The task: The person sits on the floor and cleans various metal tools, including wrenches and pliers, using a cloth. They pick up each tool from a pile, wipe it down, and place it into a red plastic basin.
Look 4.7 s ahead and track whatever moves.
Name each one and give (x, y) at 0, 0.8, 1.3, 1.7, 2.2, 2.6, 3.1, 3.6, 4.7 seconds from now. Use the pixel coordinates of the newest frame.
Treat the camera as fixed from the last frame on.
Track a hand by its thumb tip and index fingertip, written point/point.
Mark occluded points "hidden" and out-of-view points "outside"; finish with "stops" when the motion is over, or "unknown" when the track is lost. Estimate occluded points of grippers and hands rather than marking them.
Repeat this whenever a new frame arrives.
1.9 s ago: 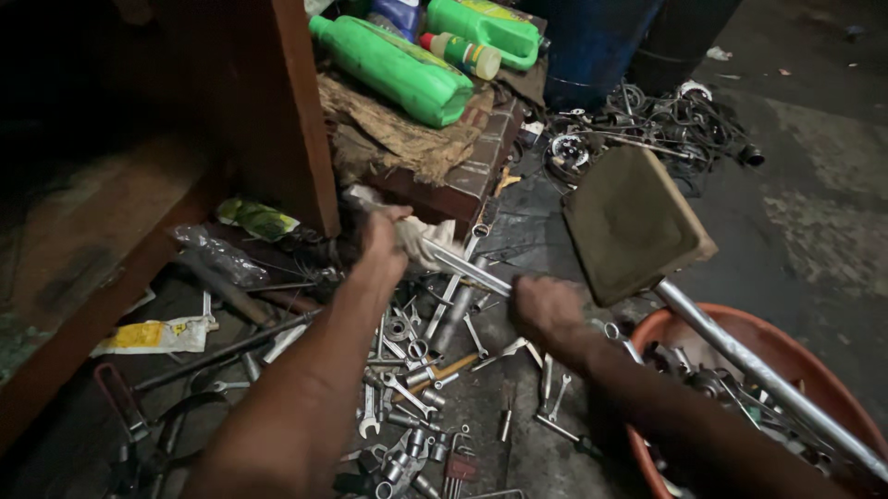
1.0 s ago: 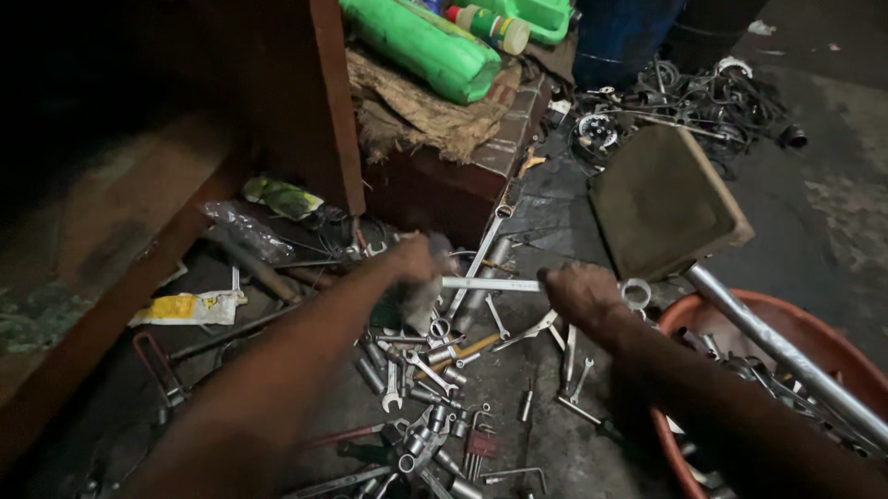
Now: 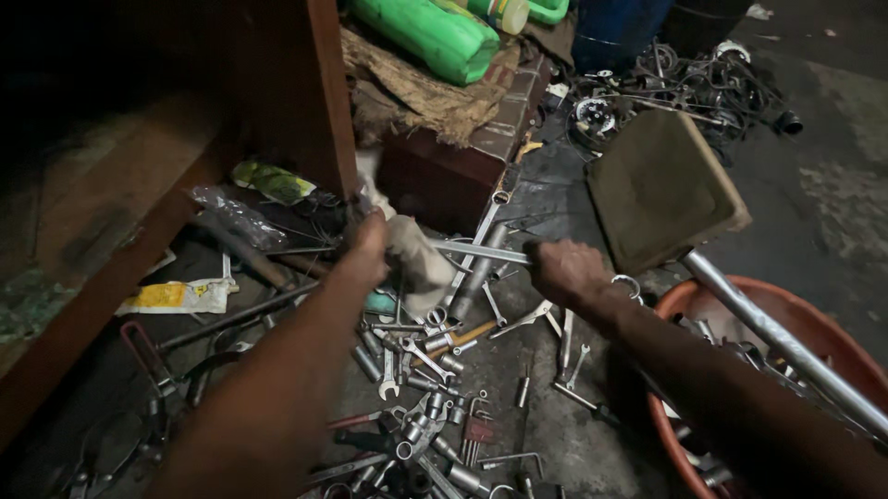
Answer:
large silver ring wrench: (488, 252) (464, 251) (421, 219) (511, 262) (561, 227) (556, 227) (535, 240) (461, 244) (400, 239)
dirty white cloth: (411, 255) (503, 243) (535, 206) (531, 232) (586, 194) (557, 209) (524, 265) (522, 273) (485, 309)
left hand: (382, 207)/(381, 215) (456, 210)/(472, 227) (402, 178)/(434, 205) (515, 229)/(529, 242) (508, 242)/(512, 287) (503, 232)/(499, 261) (494, 210)/(501, 243) (453, 224)/(458, 228) (397, 196)/(394, 211)
right hand: (538, 264)/(532, 259) (502, 235)/(516, 211) (570, 177)/(555, 192) (504, 183)/(503, 201) (620, 147)/(601, 158) (601, 161)/(589, 188) (512, 239)/(538, 201) (518, 299)/(508, 240) (471, 304)/(467, 305)

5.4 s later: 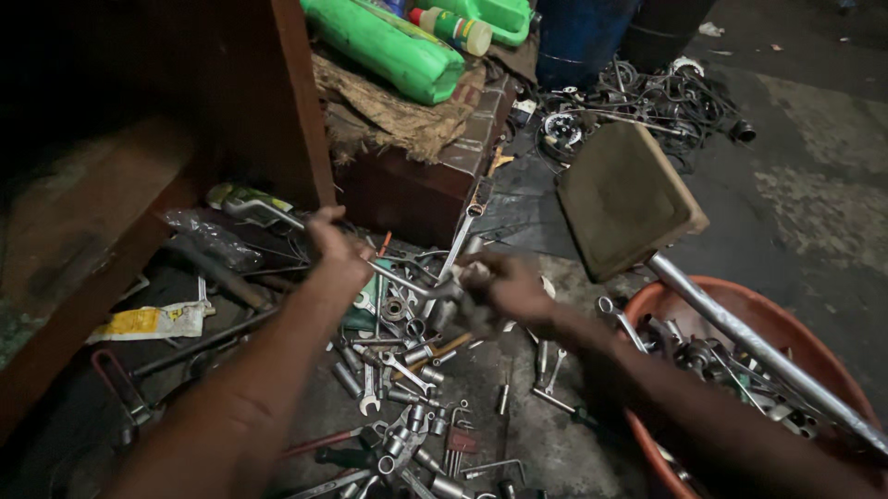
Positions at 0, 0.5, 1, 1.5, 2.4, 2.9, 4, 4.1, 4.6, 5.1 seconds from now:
large silver ring wrench: (350, 252) (353, 250) (343, 244) (343, 244) (360, 276) (369, 246) hidden hidden hidden hidden
dirty white cloth: (476, 295) (436, 319) (474, 260) (469, 318) (451, 318) (459, 282) (683, 289) (625, 266) (530, 287) (505, 331)
left hand: (341, 207)/(346, 226) (362, 218)/(357, 226) (344, 203)/(337, 222) (343, 205)/(345, 217) (355, 230)/(348, 238) (381, 229)/(387, 236) (452, 273)/(451, 278) (458, 275)/(453, 280) (441, 290)/(434, 297) (472, 286)/(483, 302)
right hand: (468, 275)/(460, 261) (480, 341)/(394, 306) (468, 276)/(481, 222) (462, 329)/(451, 274) (473, 284)/(438, 319) (443, 318)/(463, 290) (683, 301)/(690, 288) (624, 271)/(631, 262) (519, 289)/(528, 276) (484, 317)/(474, 313)

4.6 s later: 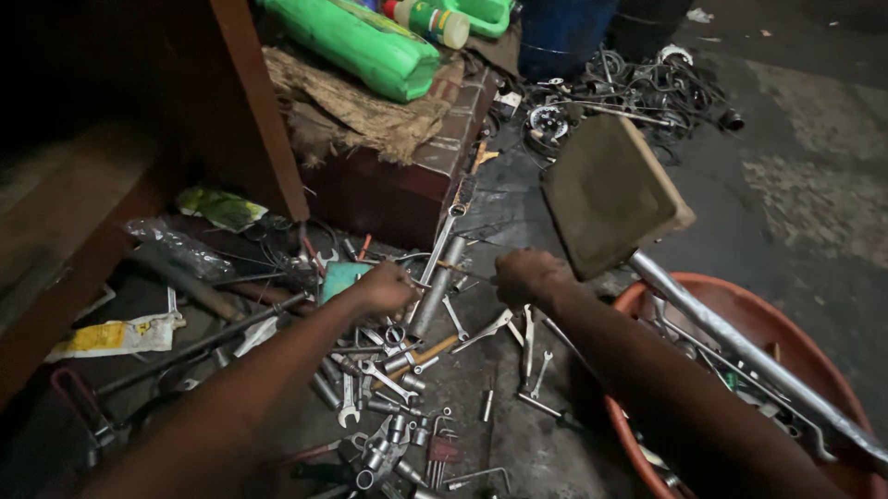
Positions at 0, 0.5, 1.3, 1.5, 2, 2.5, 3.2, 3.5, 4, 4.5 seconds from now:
dirty white cloth: (511, 291) (484, 337) (492, 235) (504, 263) (418, 281) (478, 256) (528, 246) (509, 233) (496, 259) (434, 275)
thin yellow-handled screwdriver: (466, 272) (451, 275) (428, 281) (428, 288) (487, 276) (444, 267) (441, 255) (408, 267) (405, 267) (407, 231)
left hand: (417, 297)/(411, 303) (451, 291)/(463, 307) (418, 327)/(413, 334) (411, 314)/(407, 324) (413, 294)/(415, 306) (412, 273)/(413, 279) (381, 251)/(386, 256) (363, 275)/(363, 282) (359, 269)/(358, 274) (428, 289)/(435, 281)
right hand: (499, 293)/(508, 280) (462, 324)/(453, 320) (480, 205)/(484, 215) (479, 234)/(490, 245) (432, 307)/(427, 274) (488, 276)/(482, 249) (541, 258)/(529, 239) (517, 257)/(524, 259) (513, 279)/(505, 261) (446, 263)/(438, 254)

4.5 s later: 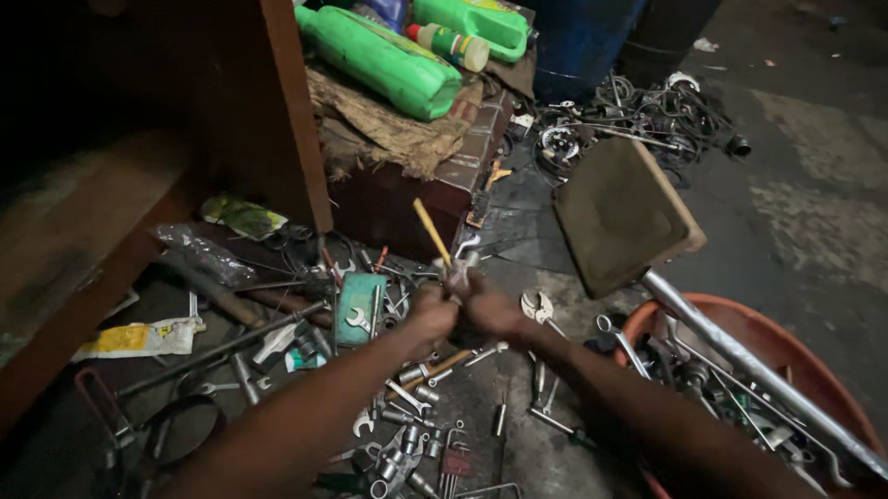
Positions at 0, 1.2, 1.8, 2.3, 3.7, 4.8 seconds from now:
dirty white cloth: (463, 294) (484, 339) (491, 316) (583, 291) (513, 322) (536, 295)
thin yellow-handled screwdriver: (441, 249) (454, 311) (457, 287) (415, 277) (504, 293) hidden
left hand: (460, 307)/(467, 300) (439, 303)/(443, 307) (453, 277)/(444, 290) (395, 264)/(381, 283) (495, 304)/(493, 310) (441, 334)/(427, 322)
right hand: (476, 282)/(468, 273) (469, 321)/(474, 330) (473, 297)/(480, 313) (568, 290)/(578, 295) (511, 277)/(499, 294) (522, 298)/(531, 292)

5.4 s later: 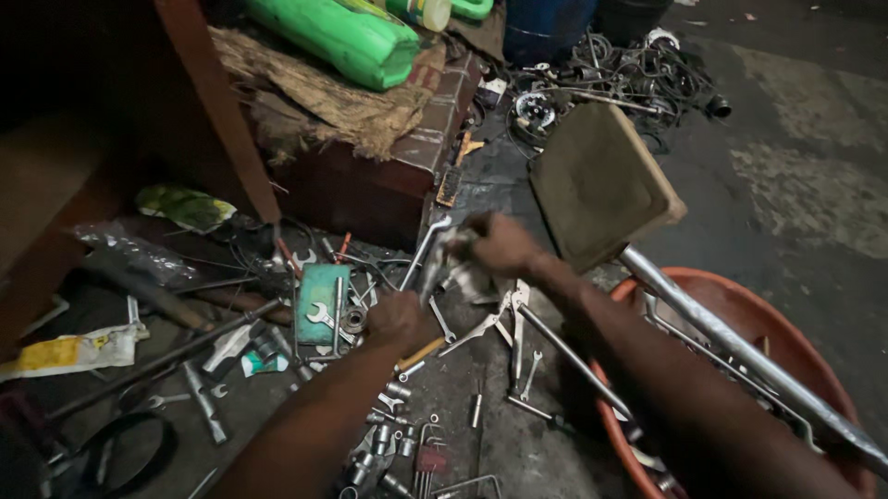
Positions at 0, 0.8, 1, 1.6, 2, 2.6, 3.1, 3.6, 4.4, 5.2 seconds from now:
dirty white cloth: (469, 272) (461, 250) (457, 255) (363, 315) (476, 317) (488, 288) (486, 304) (497, 274) (464, 330) (426, 255)
thick steel tube: (430, 274) (367, 313) (361, 323) (353, 281) (349, 291) (346, 325) (370, 287) (344, 297) (340, 301) (350, 275)
left hand: (425, 325)/(410, 316) (360, 244)/(350, 260) (357, 247)/(359, 260) (377, 240)/(369, 267) (366, 264)/(374, 285) (379, 358)/(367, 345) (370, 296)/(364, 273) (340, 321)/(346, 310) (334, 310)/(341, 271) (393, 309)/(368, 274)
right hand: (457, 247)/(461, 237) (484, 181)/(484, 194) (490, 154)/(486, 164) (380, 293)/(385, 237) (397, 299)/(408, 266) (379, 335)/(371, 282) (402, 303)/(409, 280) (418, 287)/(410, 267) (401, 253)/(411, 255) (443, 189)/(425, 217)

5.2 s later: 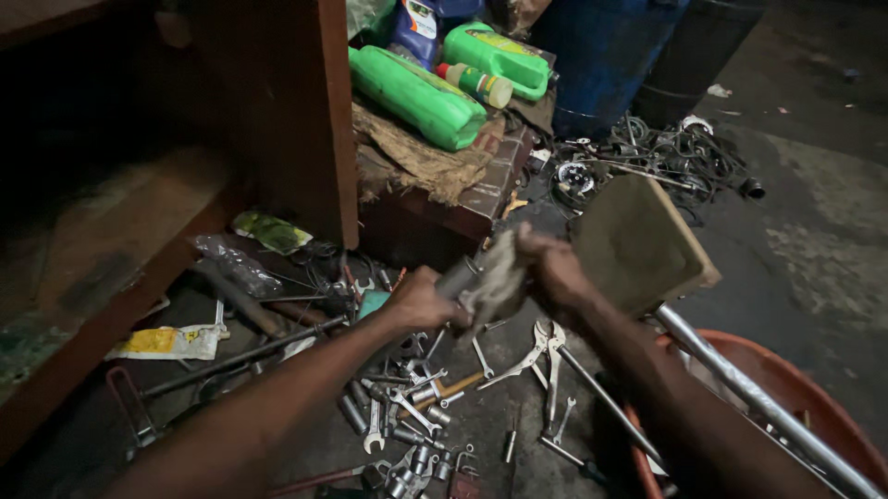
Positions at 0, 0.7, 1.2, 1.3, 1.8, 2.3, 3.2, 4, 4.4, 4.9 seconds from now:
dirty white cloth: (499, 280) (464, 259) (455, 329) (454, 359) (469, 390) (448, 353) (497, 295) (753, 374) (674, 325) (524, 333)
thick steel tube: (455, 281) (432, 283) (439, 286) (433, 289) (424, 304) (406, 293) (400, 292) (709, 333) (754, 403) (754, 403)
left hand: (464, 323)/(442, 295) (424, 234)/(429, 243) (426, 226)/(445, 253) (424, 229)/(436, 258) (411, 270)/(412, 272) (382, 253)/(378, 264) (369, 260)/(370, 269) (438, 285)/(435, 294) (448, 304)/(437, 315) (437, 301)/(436, 307)
right hand: (519, 230)/(501, 250) (497, 235)/(474, 238) (436, 314)/(442, 282) (433, 320)/(434, 291) (447, 350)/(447, 336) (448, 331)/(437, 296) (502, 296)/(490, 288) (704, 352)/(707, 333) (675, 302)/(684, 285) (529, 303)/(526, 286)

